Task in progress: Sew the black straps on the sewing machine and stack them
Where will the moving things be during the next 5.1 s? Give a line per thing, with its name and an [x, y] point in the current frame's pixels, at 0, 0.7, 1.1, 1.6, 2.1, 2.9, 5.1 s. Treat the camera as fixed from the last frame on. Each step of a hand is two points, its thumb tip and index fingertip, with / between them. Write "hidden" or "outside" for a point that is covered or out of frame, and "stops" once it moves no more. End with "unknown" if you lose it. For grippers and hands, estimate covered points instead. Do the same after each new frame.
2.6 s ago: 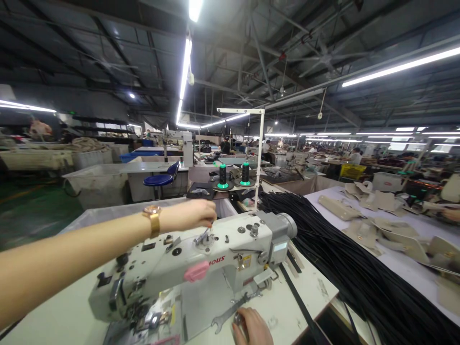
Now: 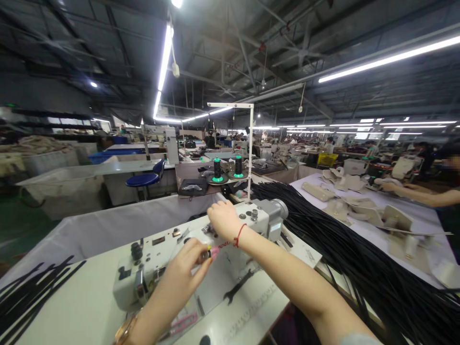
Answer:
left hand: [204, 269]/[209, 265] [201, 246]/[206, 248] [211, 246]/[212, 250] [189, 252]/[195, 255] [190, 252]/[195, 254] [187, 253]/[192, 253] [187, 253]/[186, 255]
right hand: [215, 224]/[215, 226] [213, 228]/[214, 231] [222, 230]/[225, 233] [217, 227]/[216, 230] [223, 225]/[222, 229] [221, 218]/[219, 222] unknown

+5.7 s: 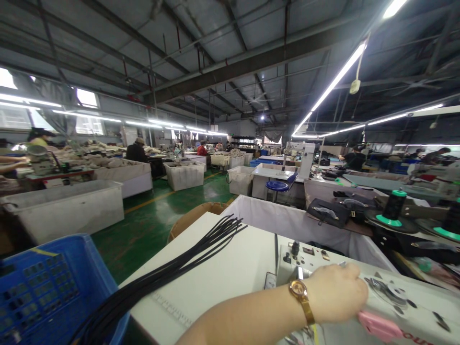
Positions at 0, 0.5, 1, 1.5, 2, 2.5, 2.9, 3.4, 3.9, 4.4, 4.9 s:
bobbin wound with black thread: hidden hidden hidden hidden [366, 298] [394, 339] outside outside outside outside outside
left hand: [357, 294]/[354, 294] [353, 296]/[356, 301] [359, 300]/[356, 303] [360, 300]/[358, 304] [372, 306]/[376, 305] outside/[410, 344] outside outside outside outside outside

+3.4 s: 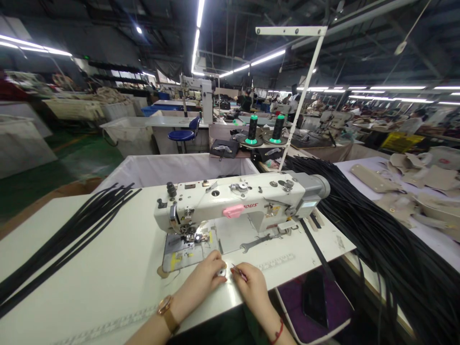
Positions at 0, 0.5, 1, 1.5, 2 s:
bobbin wound with black thread: [222, 271] [223, 270] [203, 283] [161, 337] outside
round metal bobbin case: [222, 273] [223, 272] [202, 285] [160, 340] outside
pink thread snips: [240, 272] [239, 272] [230, 288] [193, 317] outside
left hand: [223, 278]/[226, 275] [226, 274]/[224, 268] [206, 293]/[208, 270] [160, 343]/[174, 310] outside
right hand: [234, 271]/[234, 280] [234, 269]/[235, 279] [217, 283]/[217, 289] [181, 308]/[183, 317] outside

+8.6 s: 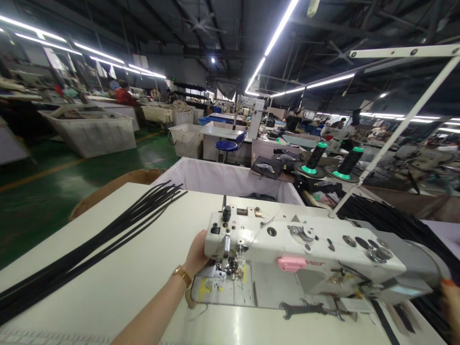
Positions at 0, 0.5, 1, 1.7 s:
gray sewing machine handwheel: hidden hidden [439, 273] [426, 275]

